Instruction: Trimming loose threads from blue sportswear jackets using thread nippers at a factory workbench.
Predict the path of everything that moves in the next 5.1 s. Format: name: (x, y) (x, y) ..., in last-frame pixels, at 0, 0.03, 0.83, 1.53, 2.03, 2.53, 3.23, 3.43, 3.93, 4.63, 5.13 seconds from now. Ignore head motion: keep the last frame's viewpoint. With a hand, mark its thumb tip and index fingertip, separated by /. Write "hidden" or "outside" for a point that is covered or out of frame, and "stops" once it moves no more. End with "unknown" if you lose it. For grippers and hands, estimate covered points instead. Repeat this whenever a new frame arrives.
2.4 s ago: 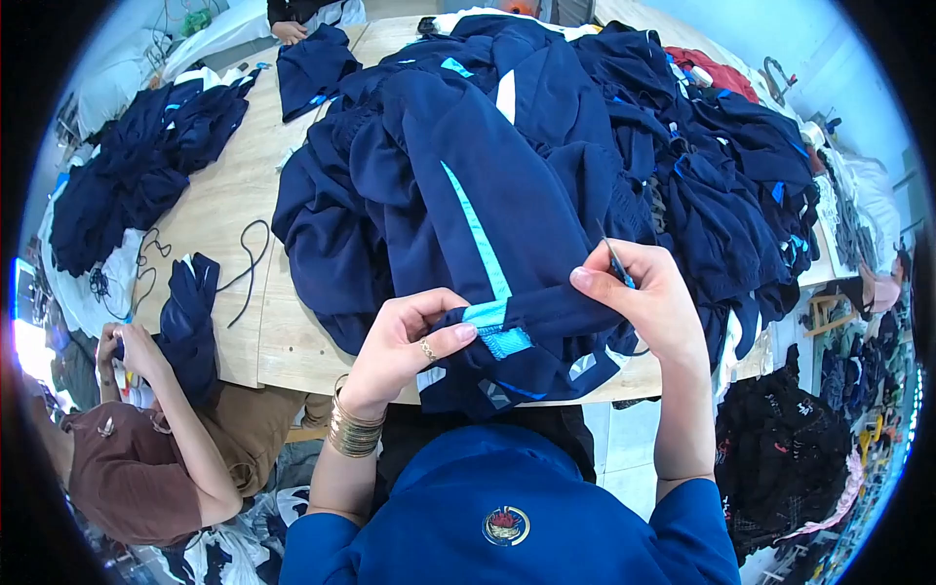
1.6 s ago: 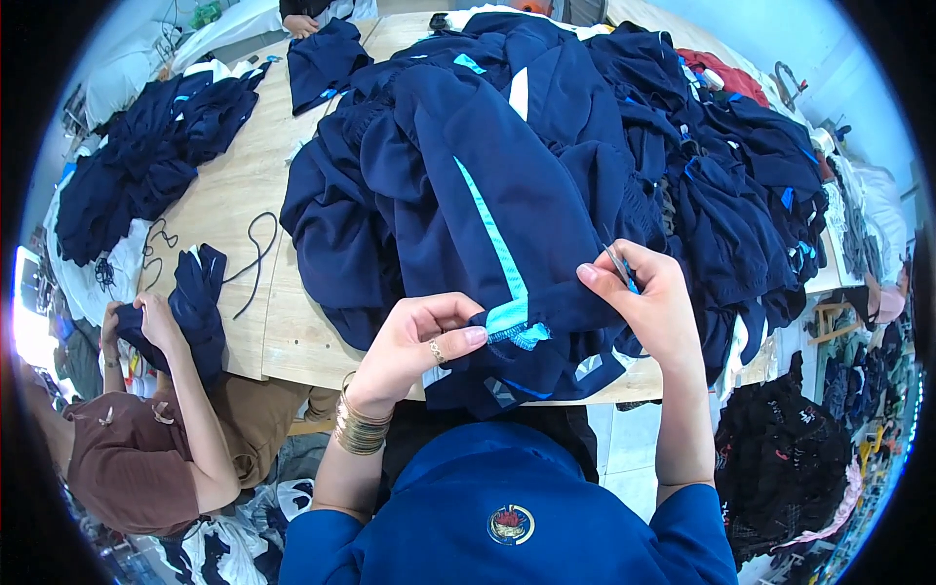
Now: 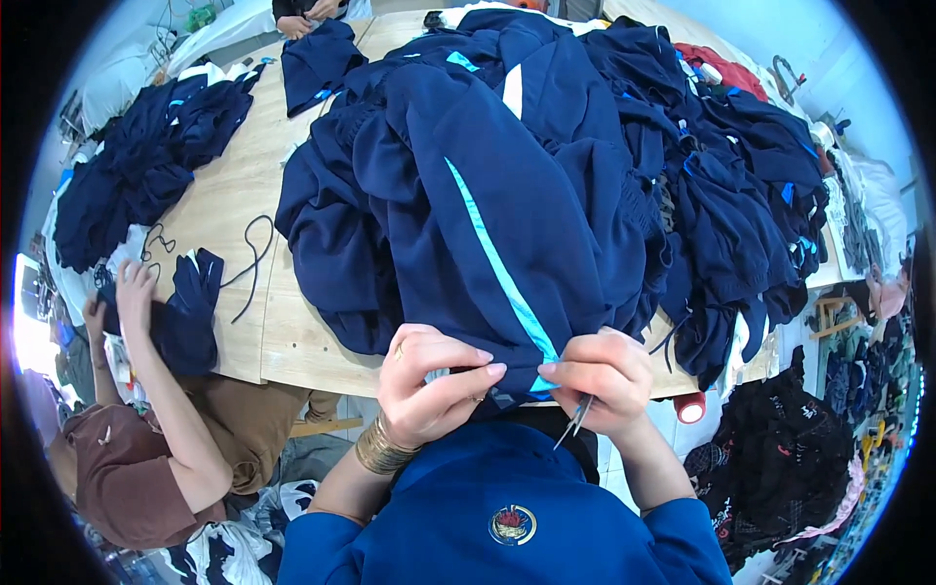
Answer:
blue-handled thread nippers: (579, 414) (579, 417) (578, 435) (584, 450) (586, 444) (588, 439) (606, 392) (577, 417) (572, 417) (566, 412) (600, 385)
left hand: (487, 372)/(496, 367) (487, 374)/(496, 370) (506, 430)/(508, 414) (497, 390)/(488, 329) (492, 388)/(478, 328) (487, 380)/(476, 328) (510, 391)/(490, 337) (512, 391)/(492, 340) unknown
right hand: (548, 377)/(548, 369) (546, 378)/(548, 371) (549, 392)/(553, 385) (551, 409)/(554, 401) (545, 400)/(555, 399) (551, 398)/(558, 397) (564, 414)/(576, 383) (551, 425)/(553, 428) (546, 428)/(551, 428) (546, 421)/(549, 420) (556, 395)/(556, 371)

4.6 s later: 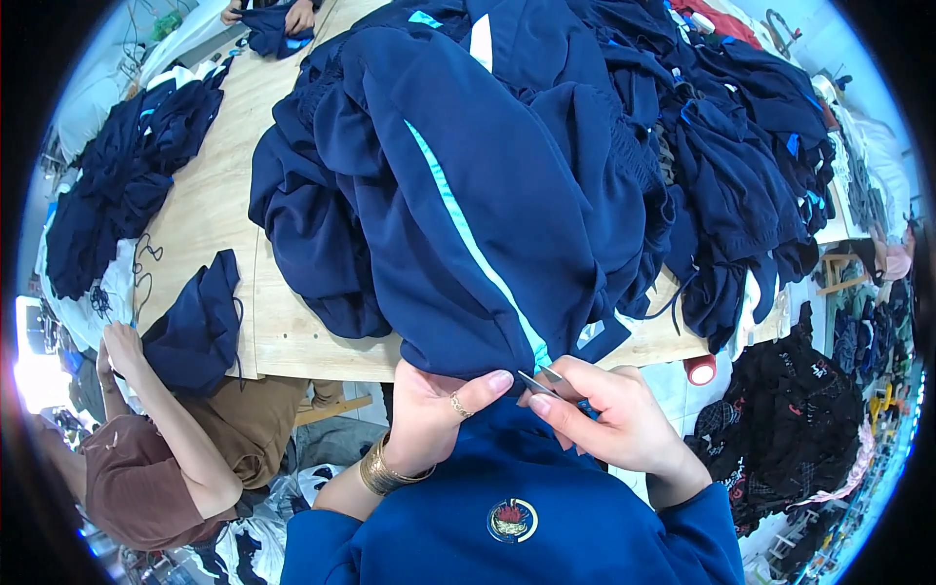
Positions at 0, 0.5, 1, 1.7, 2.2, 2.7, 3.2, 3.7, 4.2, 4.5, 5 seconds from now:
blue-handled thread nippers: (562, 395) (598, 365) (575, 343) (605, 346) (576, 360) (601, 346) (624, 362) (609, 334) (530, 382) stops
left hand: (502, 378)/(478, 320) (499, 374)/(472, 317) (515, 382)/(499, 330) (501, 378)/(472, 317) (498, 371)/(474, 321) (464, 362)/(433, 299) (434, 354)/(389, 304) (455, 356)/(418, 307) (472, 358)/(442, 317) (472, 360)/(442, 313) (477, 362)/(435, 302)
right hand: (539, 407)/(544, 404) (548, 378)/(547, 350) (524, 358)/(535, 355) (556, 348)/(551, 337) (533, 370)/(532, 348) (563, 348)/(556, 312) (578, 343)/(580, 333) (569, 343)/(569, 305) (507, 397)/(516, 393) (510, 397)/(511, 389) (510, 394)/(514, 386)

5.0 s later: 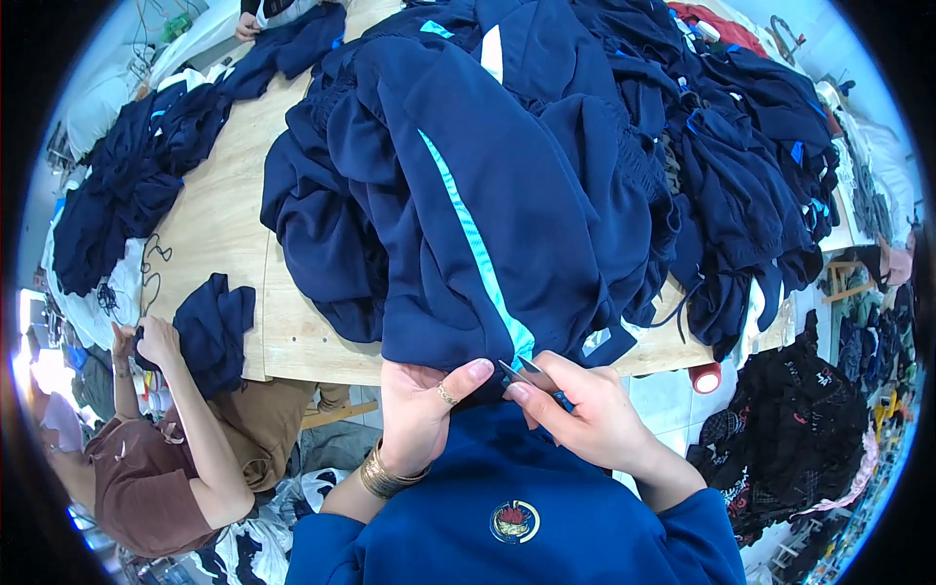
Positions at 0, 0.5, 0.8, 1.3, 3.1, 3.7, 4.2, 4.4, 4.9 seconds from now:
left hand: (487, 367)/(446, 308) (487, 364)/(448, 301) (490, 362)/(455, 301) (497, 366)/(458, 306) (489, 354)/(473, 307) (494, 355)/(477, 307) unknown
right hand: (519, 398)/(522, 390) (514, 387)/(522, 379) (516, 384)/(524, 374) (541, 361)/(526, 411) (548, 361)/(528, 417) (546, 372)/(525, 407) (544, 372)/(524, 414) unknown

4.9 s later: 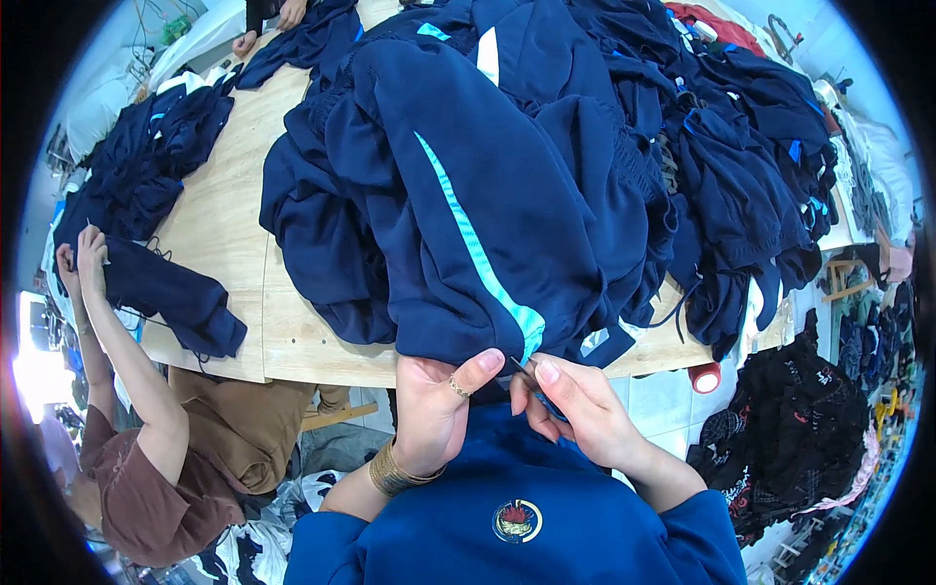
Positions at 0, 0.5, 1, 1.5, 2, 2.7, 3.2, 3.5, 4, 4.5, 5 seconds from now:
left hand: (496, 358)/(474, 312) (494, 353)/(474, 313) (499, 361)/(476, 317) (464, 337)/(470, 299) (451, 330)/(459, 298) (454, 329)/(461, 298) (490, 355)/(473, 306) (495, 356)/(472, 305) (492, 357)/(456, 298) stops

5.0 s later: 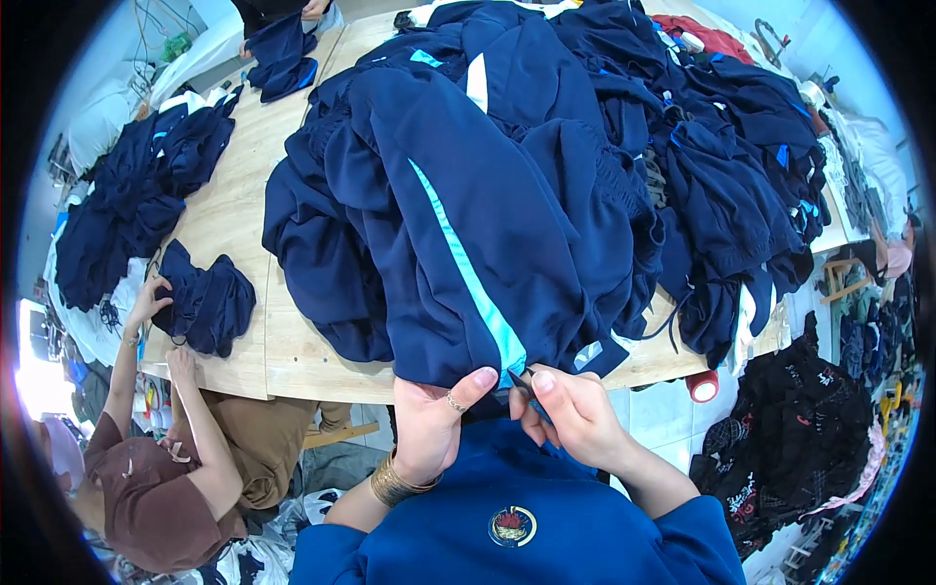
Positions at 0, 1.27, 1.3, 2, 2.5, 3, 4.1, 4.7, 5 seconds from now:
blue-handled thread nippers: (534, 398) (535, 399) (537, 399) (535, 385) (548, 401) (564, 416) (544, 383) stops
left hand: (489, 374)/(447, 317) (490, 376)/(453, 321) (490, 376)/(453, 321) (494, 378)/(471, 340) (505, 376)/(475, 324) (501, 379)/(467, 322) (489, 381)/(457, 328) stops
right hand: (538, 374)/(524, 410) (539, 371)/(525, 413) (540, 370)/(525, 416) (520, 383)/(522, 402) (539, 360)/(542, 410) (587, 345)/(578, 406) (526, 393)/(526, 389) stops

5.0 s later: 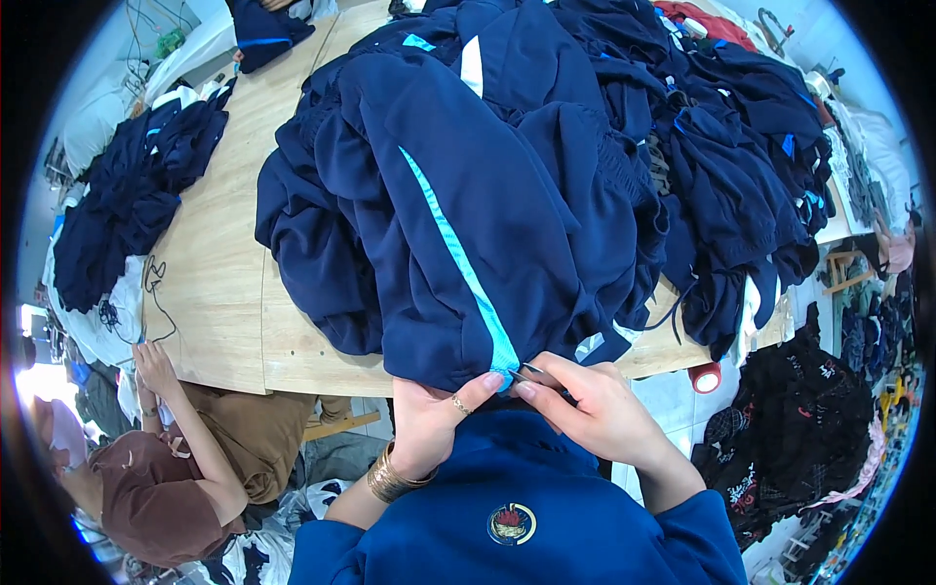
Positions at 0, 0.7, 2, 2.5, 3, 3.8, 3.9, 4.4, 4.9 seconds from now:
blue-handled thread nippers: (543, 379) (546, 380) (549, 378) (552, 378) (554, 377) (557, 375) stops
left hand: (495, 381)/(459, 323) (493, 373)/(465, 317) (499, 373)/(469, 316) (501, 376)/(472, 324) (505, 375)/(472, 327) (508, 372)/(465, 316) (507, 371)/(466, 318) (511, 369)/(475, 316) (514, 368)/(483, 327)
right hand: (528, 389)/(528, 388) (524, 389)/(524, 395) (529, 385)/(525, 394) (537, 390)/(537, 398) (539, 385)/(543, 393) (541, 381)/(541, 395) (543, 383)/(542, 394) (540, 385)/(539, 388) (546, 378)/(551, 380)

